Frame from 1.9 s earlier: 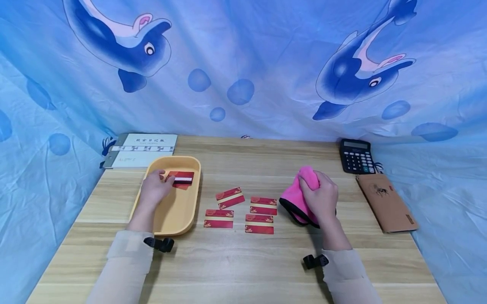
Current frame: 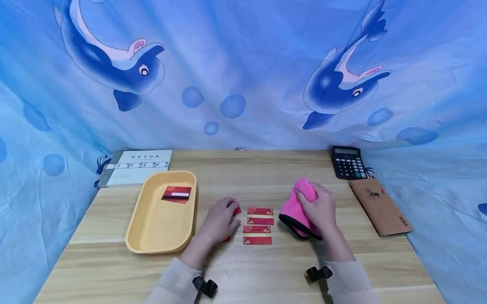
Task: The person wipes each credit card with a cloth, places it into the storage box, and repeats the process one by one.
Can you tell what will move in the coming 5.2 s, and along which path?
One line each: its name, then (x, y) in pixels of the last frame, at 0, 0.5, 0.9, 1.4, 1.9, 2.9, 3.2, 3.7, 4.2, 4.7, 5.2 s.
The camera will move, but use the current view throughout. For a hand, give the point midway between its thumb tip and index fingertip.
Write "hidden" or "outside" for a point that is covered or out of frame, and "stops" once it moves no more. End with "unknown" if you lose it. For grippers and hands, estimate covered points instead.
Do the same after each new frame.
pink cloth with black trim: (298, 209) (298, 216) (301, 223) (303, 225) (301, 224) (276, 202) (261, 201) (272, 197) (263, 203) (275, 200) (260, 209)
red card with gold stripe: (234, 208) (231, 210) (230, 213) (230, 212) (230, 204) (250, 185) (250, 191) (253, 183) (253, 184) (242, 181) (246, 189)
left hand: (235, 214) (228, 210) (227, 215) (226, 212) (219, 204) (235, 184) (244, 184) (238, 183) (239, 184) (224, 178) (232, 183)
right hand: (298, 188) (296, 194) (299, 201) (300, 204) (298, 202) (270, 182) (254, 184) (266, 176) (256, 186) (270, 179) (253, 191)

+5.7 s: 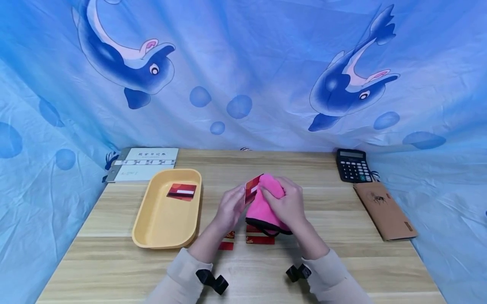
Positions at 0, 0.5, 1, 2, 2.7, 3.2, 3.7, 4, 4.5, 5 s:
pink cloth with black trim: (266, 205) (269, 203) (269, 201) (256, 208) (254, 208) (271, 201) (285, 202) (290, 202) (300, 202) (299, 205)
red card with gold stripe: (254, 187) (255, 185) (256, 185) (260, 181) (259, 180) (249, 185) (227, 178) (210, 174) (182, 174) (183, 187)
left hand: (246, 187) (244, 185) (244, 186) (244, 188) (241, 190) (231, 190) (205, 180) (187, 177) (160, 176) (161, 185)
right hand: (258, 185) (264, 182) (261, 184) (250, 190) (247, 191) (265, 181) (280, 182) (288, 180) (299, 180) (299, 182)

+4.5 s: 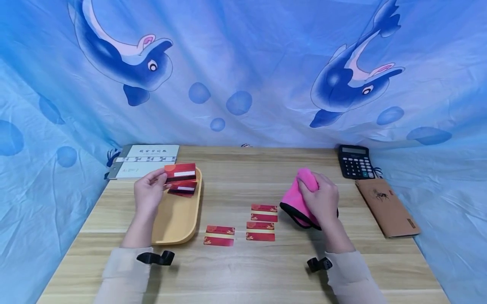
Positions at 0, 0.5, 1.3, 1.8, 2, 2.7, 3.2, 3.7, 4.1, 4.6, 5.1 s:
pink cloth with black trim: (300, 199) (300, 202) (298, 203) (301, 202) (304, 204) (312, 209) (312, 211) (314, 212) (315, 212) (313, 211) (311, 212)
red card with gold stripe: (180, 172) (182, 184) (182, 188) stops
red card with gold stripe: (264, 214) (264, 214) (264, 214) (264, 214) (264, 214) (264, 214) (264, 214) (263, 214) (261, 211) (257, 209) (254, 208)
left hand: (160, 173) (162, 182) (165, 182) (169, 172) (186, 171) (238, 196) (254, 211) (255, 211) (254, 209) (251, 212) (246, 211)
right hand: (300, 177) (299, 179) (297, 180) (299, 180) (302, 181) (309, 188) (309, 190) (310, 191) (312, 190) (310, 191) (308, 192)

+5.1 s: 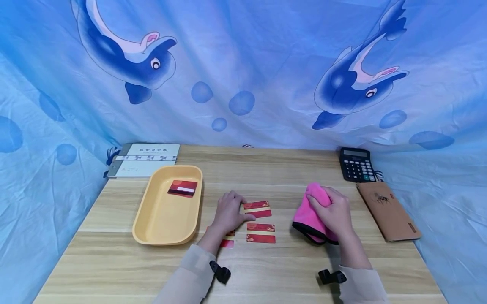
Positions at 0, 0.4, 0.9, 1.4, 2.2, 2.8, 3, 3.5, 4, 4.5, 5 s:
pink cloth with black trim: (312, 215) (312, 215) (311, 215) (312, 215) (291, 207) (264, 207) (278, 197) (271, 201) (274, 207) (279, 208) (280, 208)
red card with gold stripe: (257, 209) (255, 208) (255, 209) (256, 208) (263, 187) (270, 179) (263, 182) (259, 185) (262, 188) (253, 188) (239, 184)
left hand: (247, 212) (246, 212) (246, 212) (245, 207) (246, 186) (251, 186) (248, 186) (248, 188) (247, 189) (235, 184) (238, 188)
right hand: (310, 194) (309, 194) (309, 194) (308, 194) (289, 184) (260, 186) (272, 179) (267, 182) (270, 188) (277, 187) (277, 187)

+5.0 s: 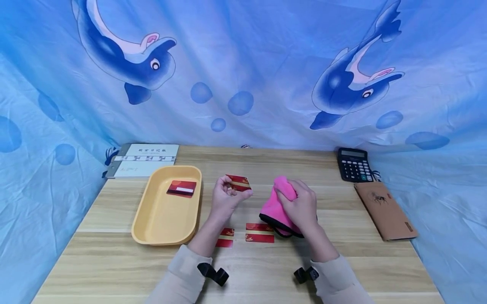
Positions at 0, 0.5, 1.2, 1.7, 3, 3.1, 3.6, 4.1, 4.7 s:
pink cloth with black trim: (279, 207) (278, 207) (279, 205) (277, 205) (269, 198) (262, 202) (265, 200) (276, 203) (287, 203)
red card with gold stripe: (238, 183) (243, 179) (242, 180) (248, 178) (257, 182) (258, 179) (255, 182) (235, 178) (200, 170)
left hand: (237, 187) (239, 181) (228, 176) (233, 182) (243, 189) (244, 190) (240, 190) (216, 182) (180, 175)
right hand: (276, 187) (275, 187) (276, 185) (274, 185) (263, 180) (255, 185) (262, 180) (273, 182) (286, 181)

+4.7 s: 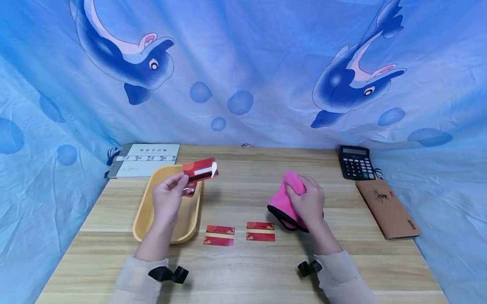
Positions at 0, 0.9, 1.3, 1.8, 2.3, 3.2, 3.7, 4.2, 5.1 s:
pink cloth with black trim: (288, 202) (289, 204) (288, 205) (289, 205) (289, 204) (297, 206) (298, 208) stops
red card with gold stripe: (200, 170) (181, 181) (182, 184) stops
red card with gold stripe: (219, 236) (219, 236) (219, 236) (219, 236) (219, 236) (219, 236) (222, 237) (229, 224) (229, 218)
left hand: (181, 175) (161, 184) (162, 186) (164, 186) (170, 182) (232, 217) (231, 237) (238, 223) (227, 220)
right hand: (287, 181) (288, 183) (288, 184) (288, 183) (288, 184) (296, 184) (296, 187) stops

